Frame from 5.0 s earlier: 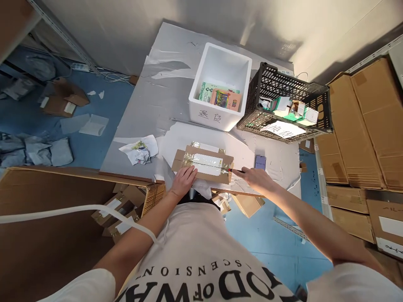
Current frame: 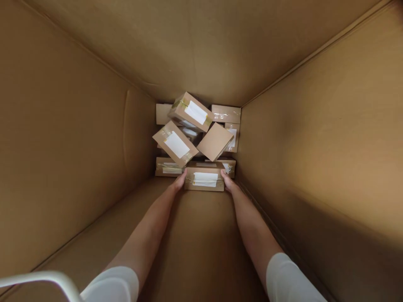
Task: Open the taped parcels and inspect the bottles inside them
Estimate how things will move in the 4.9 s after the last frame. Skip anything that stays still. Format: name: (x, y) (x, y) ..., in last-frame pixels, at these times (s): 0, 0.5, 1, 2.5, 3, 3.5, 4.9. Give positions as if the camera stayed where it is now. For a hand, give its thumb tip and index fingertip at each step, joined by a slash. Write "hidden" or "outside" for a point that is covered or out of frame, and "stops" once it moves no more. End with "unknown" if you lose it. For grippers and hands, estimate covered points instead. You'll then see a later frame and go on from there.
taped cardboard parcel: hidden (206, 191) outside hidden outside outside outside

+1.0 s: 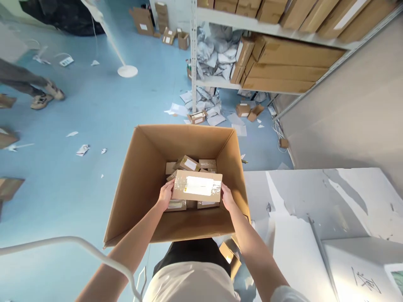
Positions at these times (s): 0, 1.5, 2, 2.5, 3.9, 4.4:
taped cardboard parcel: (197, 186) (327, 297) outside outside outside outside
left hand: (175, 182)/(177, 180) (305, 248)/(296, 239) (332, 297)/(321, 282) (320, 282)/(313, 269) (303, 268)/(297, 258) (317, 295)/(306, 278)
right hand: (222, 183)/(216, 184) outside unknown

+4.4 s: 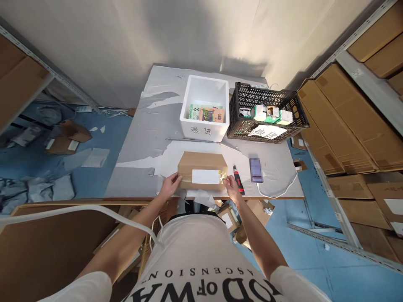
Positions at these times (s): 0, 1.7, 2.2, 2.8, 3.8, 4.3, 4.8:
red and black utility knife: (238, 180) (238, 180) (238, 180) (238, 180) (199, 162) (194, 167) (235, 170)
left hand: (182, 177)/(183, 175) (183, 167)/(181, 175) (185, 186)/(184, 179) (182, 170)/(181, 176) (190, 184)/(196, 176) stops
right hand: (223, 181)/(223, 179) (223, 172)/(221, 175) unknown

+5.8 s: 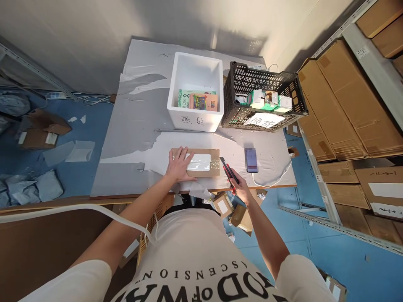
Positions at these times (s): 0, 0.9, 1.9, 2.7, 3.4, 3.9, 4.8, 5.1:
red and black utility knife: (229, 174) (233, 186) (221, 149) (220, 178) (224, 158) (219, 149) (223, 168) (225, 177)
left hand: (196, 179)/(194, 153) (197, 180)/(194, 152) (175, 177)/(175, 171) (176, 144)/(177, 139) (171, 148)/(170, 145) (171, 171)/(166, 167) (191, 173)/(187, 150) (191, 173)/(187, 150)
right hand: (231, 179)/(231, 168) (241, 191)/(237, 182) (222, 149)/(222, 149) (223, 180)/(221, 178) (227, 161)/(226, 162) (221, 149)/(221, 148) (228, 173)/(228, 162) (232, 184)/(228, 173)

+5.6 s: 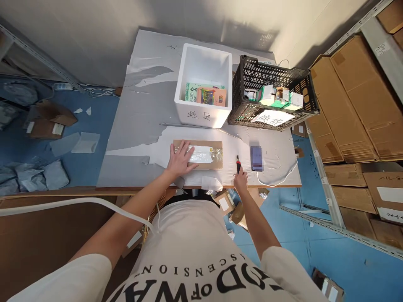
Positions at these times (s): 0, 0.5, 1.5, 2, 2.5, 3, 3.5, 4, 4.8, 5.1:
taped cardboard parcel: (198, 154) (196, 154) (197, 152) (197, 154) (198, 156) (198, 155) (198, 157) (197, 160) (196, 162) (197, 159)
red and black utility knife: (239, 166) (236, 166) (224, 167) stops
crumpled paper with colorful leaflet: hidden hidden (196, 149) (196, 149) (196, 149) (196, 149) (189, 150) (196, 152) (163, 146) (130, 148)
green and white bottle carton: hidden hidden hidden (194, 157) (194, 157) (194, 157) (194, 157) (194, 157) (186, 162) (194, 156)
left hand: (197, 164)/(196, 149) (196, 170)/(200, 164) (180, 173)/(182, 148) (175, 167)/(179, 147) (200, 164)/(194, 164) (191, 173)/(176, 149) (185, 161)/(184, 153) (189, 154)/(191, 154) (156, 154)/(158, 150) (121, 155)/(121, 149)
right hand: (238, 174)/(241, 168) (214, 158)/(217, 143) (203, 163)/(200, 150) (209, 179)/(205, 174) (205, 159)/(206, 161) (211, 167)/(220, 149) (195, 150)/(187, 147) (205, 153)/(199, 153) (192, 150)/(191, 139) (213, 156)/(210, 151)

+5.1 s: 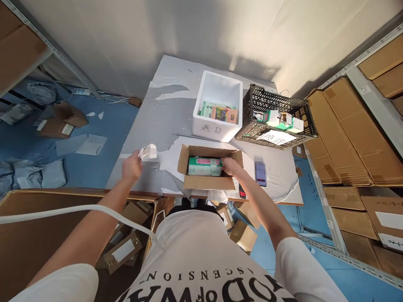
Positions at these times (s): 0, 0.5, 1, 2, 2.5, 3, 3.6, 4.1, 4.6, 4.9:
taped cardboard parcel: (208, 169) (208, 169) (209, 169) (204, 151) (211, 142) stops
crumpled paper with colorful leaflet: (148, 153) (157, 160) (162, 167) stops
green and white bottle carton: (205, 166) (203, 167) (205, 164) (224, 146) (216, 173) (222, 177) (222, 173) (219, 173) stops
left hand: (141, 159)/(141, 153) (166, 169)/(164, 158) (198, 189)/(205, 176) (198, 164)/(202, 163) (200, 157)/(207, 151) (220, 175)/(223, 162) (214, 174)/(219, 174) (221, 182)/(219, 170) (221, 185)/(219, 164) (219, 187)/(219, 164)
right hand: (224, 167)/(221, 162) (220, 174)/(215, 162) (219, 169)/(215, 156) (233, 157)/(233, 146) (218, 181)/(215, 171) (220, 183)/(219, 173) (231, 176)/(226, 179) (226, 177)/(222, 169) (219, 177)/(221, 171) (218, 178)/(220, 168)

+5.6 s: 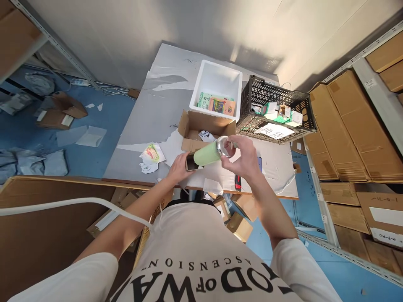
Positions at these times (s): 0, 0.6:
green and white bottle carton: (191, 163) (163, 155)
light green bottle with silver cap: (213, 152) (228, 157)
left hand: (195, 171)/(191, 153) (168, 163)/(157, 147)
right hand: (222, 156)/(224, 142) (236, 159)/(240, 148)

